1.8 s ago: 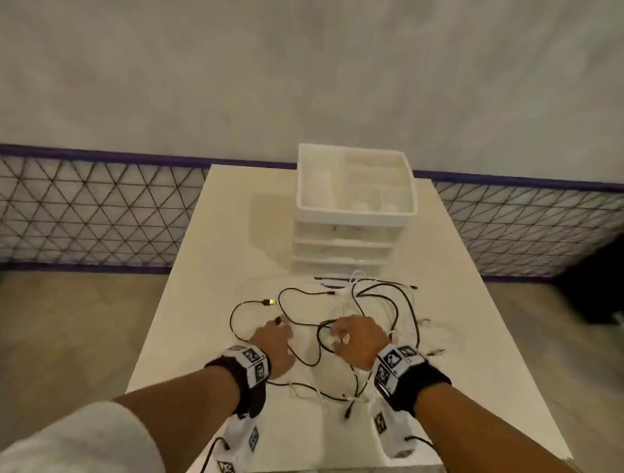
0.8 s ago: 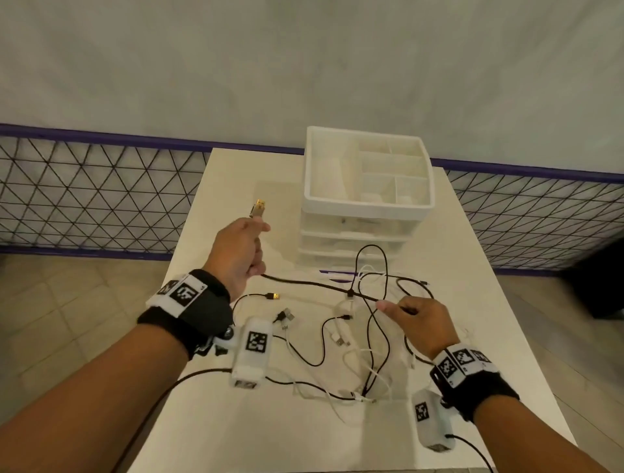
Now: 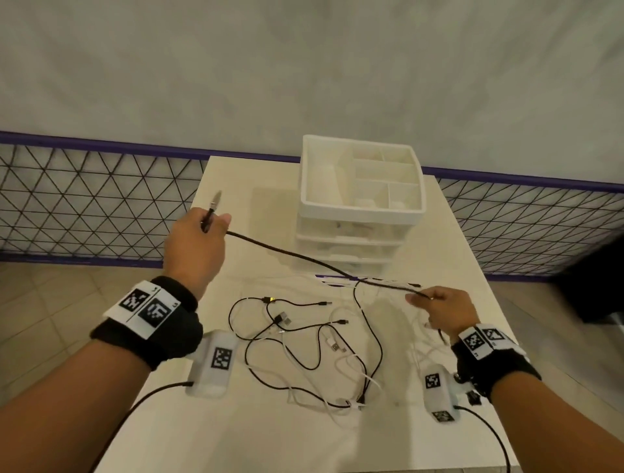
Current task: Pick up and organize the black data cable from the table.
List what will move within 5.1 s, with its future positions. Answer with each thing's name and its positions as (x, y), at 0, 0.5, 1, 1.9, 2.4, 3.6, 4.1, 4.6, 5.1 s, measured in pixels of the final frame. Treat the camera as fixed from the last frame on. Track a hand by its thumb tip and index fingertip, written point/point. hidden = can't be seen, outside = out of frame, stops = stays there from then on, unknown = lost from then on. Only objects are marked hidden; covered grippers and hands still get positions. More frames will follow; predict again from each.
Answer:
black data cables: (327, 266) (330, 257) (305, 283) (293, 331) (280, 372) (299, 353) (299, 356) (295, 318) (279, 305)
left hand: (223, 210)/(218, 226) (224, 265)/(222, 276) (234, 258)/(239, 267) (226, 264)/(236, 263) (252, 295)/(251, 315) (244, 317)/(238, 330) (261, 319)/(249, 331) (287, 267)/(286, 271) (208, 231)/(208, 238)
right hand: (405, 299)/(416, 307) (426, 252)/(415, 243) (404, 270)/(432, 248) (312, 325)/(309, 315) (288, 313)/(285, 318) (380, 319)/(374, 312) (333, 339)/(326, 335) (293, 301)/(292, 283) (346, 290)/(343, 303)

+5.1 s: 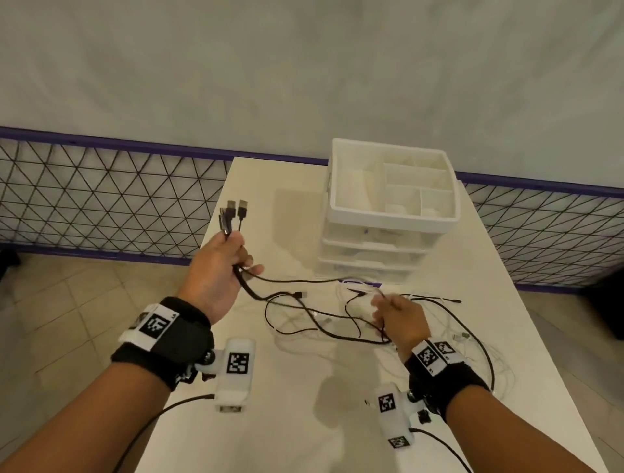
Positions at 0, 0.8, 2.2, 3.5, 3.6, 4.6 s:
black data cables: (307, 312) (322, 345) (306, 411) (317, 344) (314, 335) (290, 303)
white data cables: (434, 327) (434, 327) (434, 327) (356, 241) (351, 246) (391, 337)
left hand: (238, 234)/(239, 242) (343, 256)/(316, 281) (278, 322)/(277, 340) (269, 228)/(271, 242) (239, 219)/(241, 234) (229, 193)/(247, 211)
right hand: (372, 298)/(370, 311) (347, 245)/(335, 259) (311, 349)/(312, 353) (404, 255)/(407, 255) (433, 265)/(439, 268) (302, 346)/(309, 342)

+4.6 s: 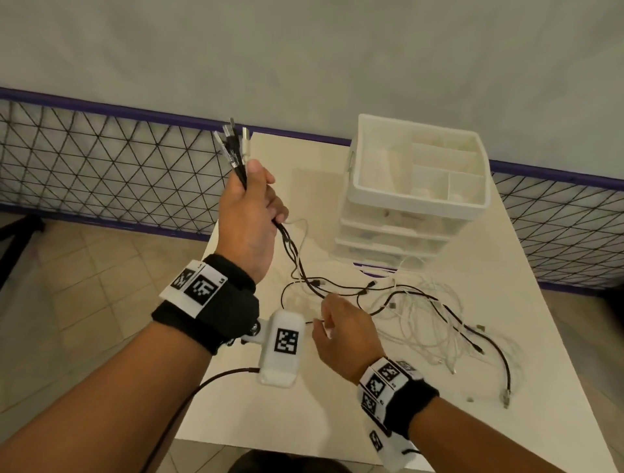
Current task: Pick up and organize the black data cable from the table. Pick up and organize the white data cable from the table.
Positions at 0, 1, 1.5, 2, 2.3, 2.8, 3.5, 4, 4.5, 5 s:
black data cables: (307, 280) (324, 328) (316, 293) (324, 305) (324, 309) (331, 328) (344, 327) (350, 324) (374, 325) (372, 320)
white data cables: (419, 317) (370, 310) (418, 308) (460, 314) (450, 306) (424, 305) (360, 274) (373, 308) (445, 330) (429, 261)
left hand: (252, 163)/(270, 182) (323, 202)/(334, 221) (273, 171)/(283, 184) (343, 199)/(360, 239) (289, 193)/(298, 211) (288, 217)/(299, 224) (317, 211)/(329, 222) (263, 191)/(276, 203) (396, 224)/(396, 243) (341, 191)/(345, 204)
right hand: (315, 324)/(322, 320) (375, 221)/(393, 224) (300, 349)/(301, 348) (343, 246)/(326, 241) (372, 296)/(368, 315) (444, 280)/(452, 272) (371, 287)/(380, 312) (411, 362)/(423, 384) (432, 275)/(432, 294) (485, 292)/(494, 302)

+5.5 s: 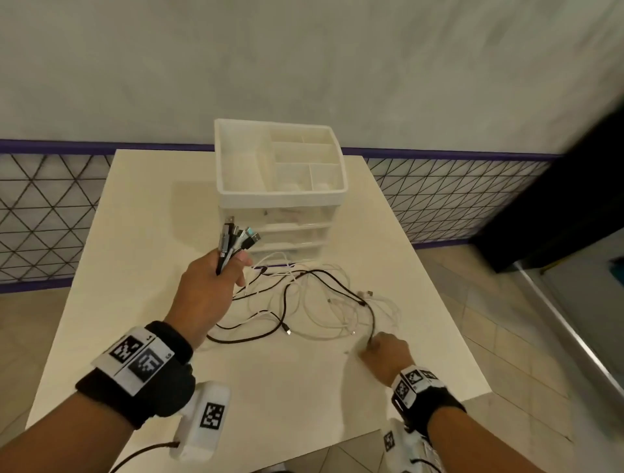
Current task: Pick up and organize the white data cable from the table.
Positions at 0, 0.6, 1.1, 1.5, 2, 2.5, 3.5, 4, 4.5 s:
black data cables: (273, 322) (270, 323) (271, 331) (264, 332) (254, 347) (237, 335) (238, 332) (218, 328) (217, 261)
white data cables: (322, 302) (323, 296) (309, 300) (301, 286) (282, 244) (260, 265) (274, 241) (271, 222) (231, 260)
left hand: (240, 249)/(251, 262) (219, 249)/(230, 262) (239, 241)/(248, 257) (202, 246)/(215, 261) (254, 207)/(265, 242) (74, 192)/(97, 209) (175, 197)/(168, 208) (98, 169)/(101, 200) (176, 162)/(200, 195)
right hand: (361, 349)/(368, 355) (383, 275)/(379, 283) (358, 274)/(352, 291) (381, 311)/(383, 311) (270, 239)/(257, 224) (334, 275)/(335, 277) (334, 232)/(325, 228) (379, 226)/(375, 216) (191, 275)/(191, 212)

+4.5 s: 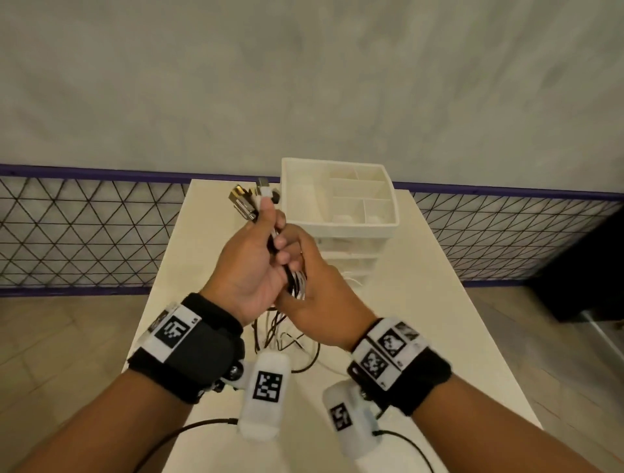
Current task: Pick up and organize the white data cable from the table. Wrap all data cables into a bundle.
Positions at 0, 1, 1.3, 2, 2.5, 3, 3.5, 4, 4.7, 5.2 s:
black data cables: (288, 283) (303, 312) (299, 314) (296, 317) (277, 281) (295, 282) (327, 239) (305, 251) (315, 251) (329, 252)
white data cables: (299, 283) (326, 257) (309, 296) (296, 316) (282, 279) (314, 273) (332, 238) (319, 257) (315, 258) (334, 255)
left hand: (264, 198)/(280, 226) (207, 229)/(216, 246) (181, 226)/(189, 244) (192, 234)/(196, 251) (227, 217)/(236, 227) (228, 261)/(206, 286) (300, 231)/(291, 256) (215, 201)/(215, 228) (311, 237)/(299, 267) (292, 283)/(285, 304)
right hand: (265, 293)/(269, 239) (427, 199)/(434, 211) (420, 266)/(421, 260) (397, 305)/(382, 273) (276, 300)/(293, 312) (320, 283)/(354, 294) (367, 273)/(375, 272) (421, 283)/(430, 308) (330, 284)/(332, 206) (371, 251)/(378, 249)

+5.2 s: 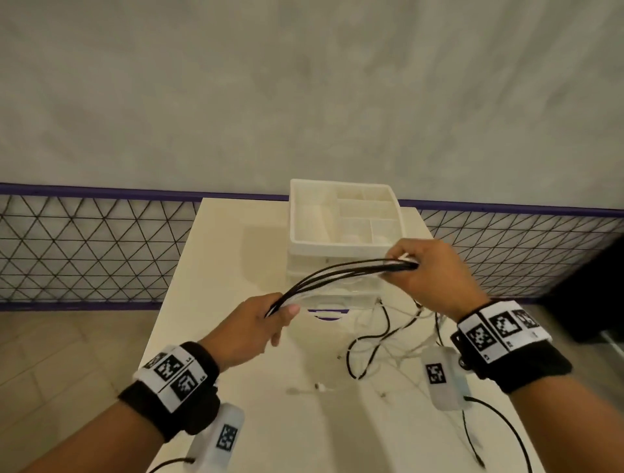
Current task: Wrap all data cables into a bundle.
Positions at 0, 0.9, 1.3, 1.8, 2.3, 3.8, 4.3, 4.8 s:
black data cables: (336, 273) (345, 305) (323, 320) (324, 303) (329, 303) (319, 305) (304, 271) (282, 276)
white data cables: (341, 276) (321, 317) (338, 378) (334, 362) (340, 371) (332, 298) (308, 268) (288, 281)
left hand: (300, 304)/(293, 325) (306, 268)/(337, 298) (314, 275)/(324, 311) (303, 273)/(292, 293) (358, 322)/(354, 326) (355, 318)/(349, 327) (343, 249)/(356, 272) (311, 238)/(292, 262)
right hand: (379, 273)/(385, 270) (328, 293)/(315, 294) (312, 312)/(292, 289) (321, 303)/(308, 309) (318, 307)/(319, 316) (345, 304)/(341, 301) (330, 294)/(306, 269) (341, 325)/(353, 334)

